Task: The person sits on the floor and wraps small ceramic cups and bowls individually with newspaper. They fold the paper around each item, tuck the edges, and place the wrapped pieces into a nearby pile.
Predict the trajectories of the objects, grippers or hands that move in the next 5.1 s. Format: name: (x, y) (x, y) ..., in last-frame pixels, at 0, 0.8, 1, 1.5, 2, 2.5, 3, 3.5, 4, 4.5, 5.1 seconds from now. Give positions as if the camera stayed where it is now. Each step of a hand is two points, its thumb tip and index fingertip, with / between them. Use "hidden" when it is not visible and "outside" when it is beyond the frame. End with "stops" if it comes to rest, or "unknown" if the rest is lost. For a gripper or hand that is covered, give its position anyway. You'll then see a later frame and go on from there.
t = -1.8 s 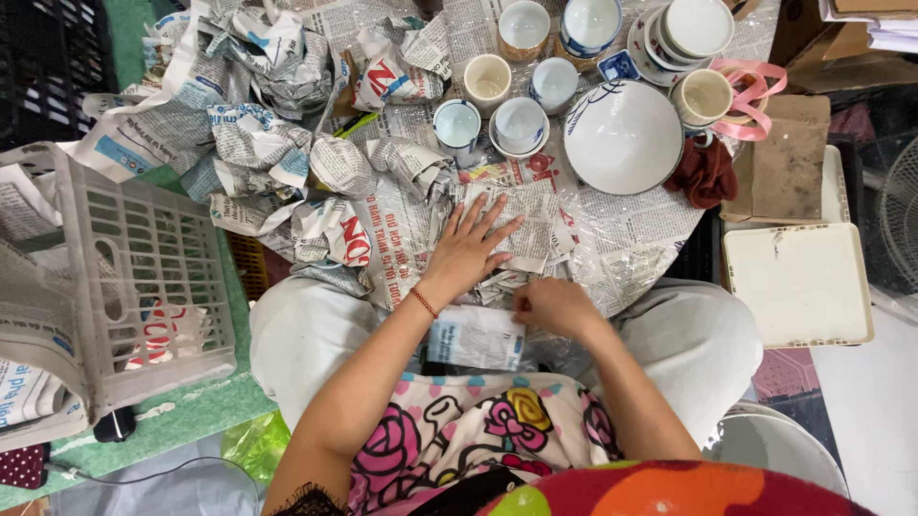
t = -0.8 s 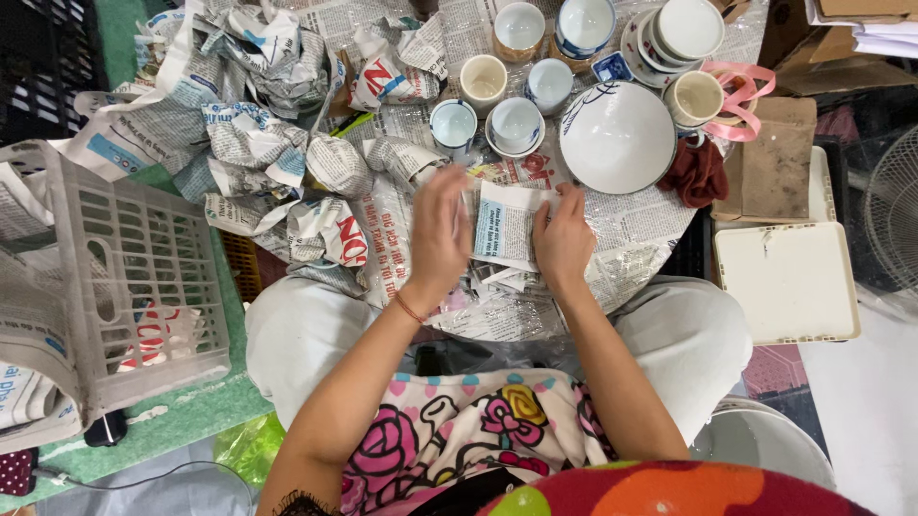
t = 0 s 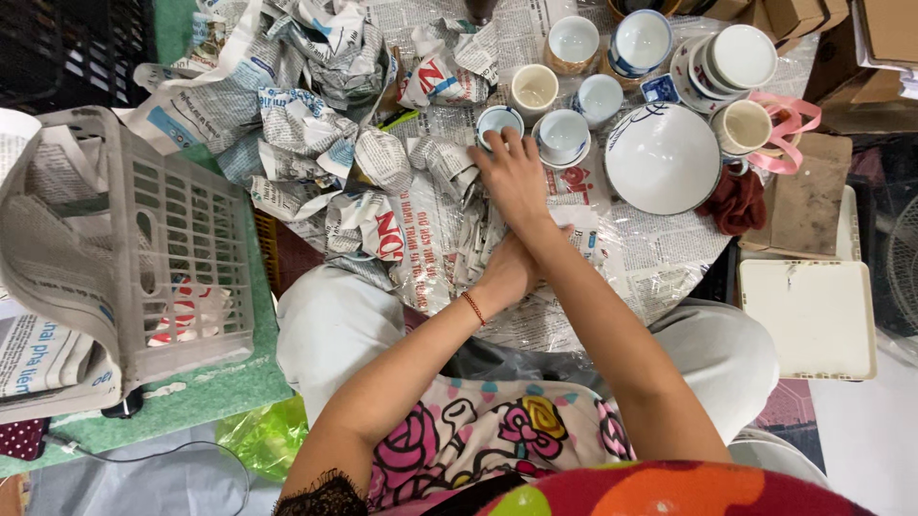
newspaper sheet with blue headline and photo: (446, 168) (559, 234) (558, 240) (561, 239) (558, 232) (566, 237) (548, 222) (557, 235) (556, 223) (554, 223) (558, 215)
left hand: (553, 253)/(571, 228) (540, 260)/(528, 207) (560, 279)/(560, 203) (566, 270)/(574, 210) (562, 266)/(563, 203) (565, 270)/(567, 211) (558, 255)/(549, 204) (556, 266)/(560, 206) (549, 249)/(542, 193) (547, 254)/(540, 194) (549, 249)/(528, 176)
right hand: (484, 167)/(472, 149) (601, 232)/(611, 243) (592, 240)/(597, 241) (573, 252)/(593, 235) (595, 247)/(606, 239) (581, 255)/(591, 248) (576, 249)/(585, 241) (570, 252)/(584, 245) (577, 250)/(590, 241) (550, 247)/(579, 237) (628, 238)/(629, 244)

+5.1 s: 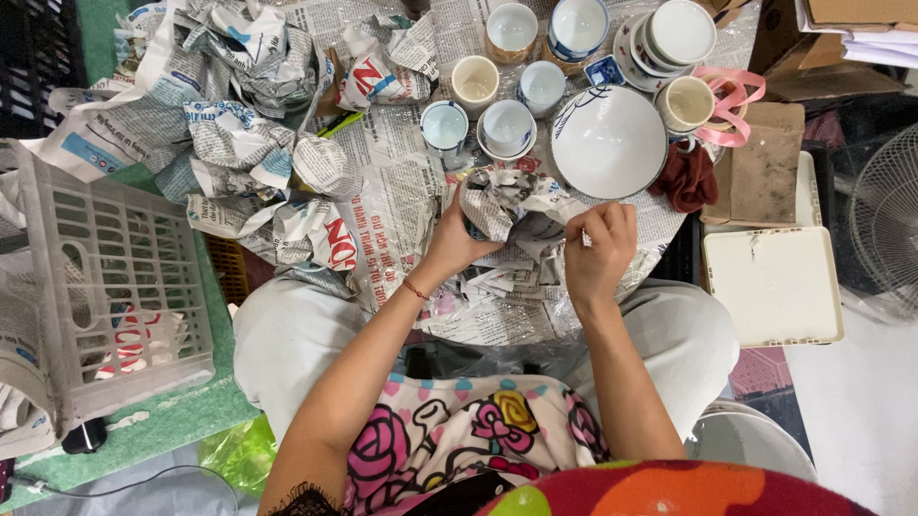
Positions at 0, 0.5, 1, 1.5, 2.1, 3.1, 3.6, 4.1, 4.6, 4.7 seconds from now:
blue plastic cup: hidden (508, 220) (515, 233) (364, 137) (386, 132) stops
newspaper sheet with blue headline and photo: (514, 208) (504, 196) (486, 196) (464, 218) (489, 186) (551, 200) (555, 203) (535, 148) (531, 153) (539, 159)
left hand: (504, 243)/(475, 172) (492, 224)/(487, 202) (492, 236)/(491, 212) (482, 231)/(471, 207) (481, 225)/(470, 193) (476, 203)/(473, 179) (495, 216)/(475, 169) (494, 215)/(460, 172) (490, 211)/(457, 170) (484, 217)/(452, 172)
right hand: (577, 226)/(577, 232) (521, 237)/(530, 219) (527, 279)/(542, 252) (379, 161)/(384, 154) (485, 228)/(483, 146) (639, 210)/(646, 184) (682, 183)/(707, 182) (539, 210)/(589, 186) (518, 226)/(569, 199) (519, 225)/(548, 199)

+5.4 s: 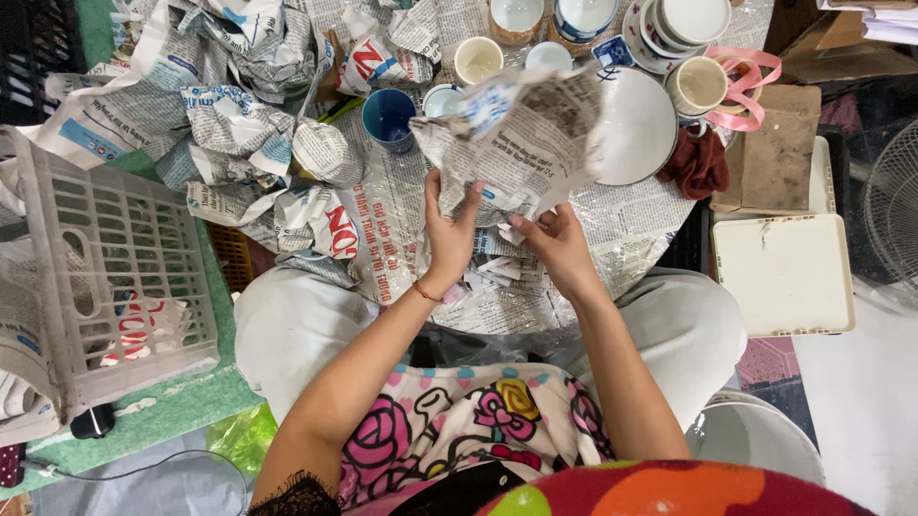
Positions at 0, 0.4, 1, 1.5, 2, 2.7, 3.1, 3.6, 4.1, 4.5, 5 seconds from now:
newspaper sheet with blue headline and photo: (516, 143) (492, 173) (465, 173) (474, 173) (479, 218) (491, 215) (491, 203) (492, 185) (486, 171) (492, 167) (536, 164)
left hand: (480, 188)/(444, 165) (441, 176)/(435, 164) (414, 172)/(392, 152) (415, 187)/(390, 133) (430, 200)/(433, 185) (401, 170)/(417, 172) (441, 200)/(417, 151) (430, 176)/(434, 182) (424, 171)/(422, 167) (412, 164)/(417, 165) (405, 180)/(391, 130)
right hand: (518, 220)/(528, 200) (528, 222)/(527, 206) (542, 209)/(554, 222) (562, 195)/(556, 207) (545, 227)/(569, 168) (563, 200)/(555, 191) (578, 195)/(562, 171) (562, 196)/(548, 191) (549, 203)/(550, 189) (572, 187)/(579, 176) (580, 213)/(592, 190)

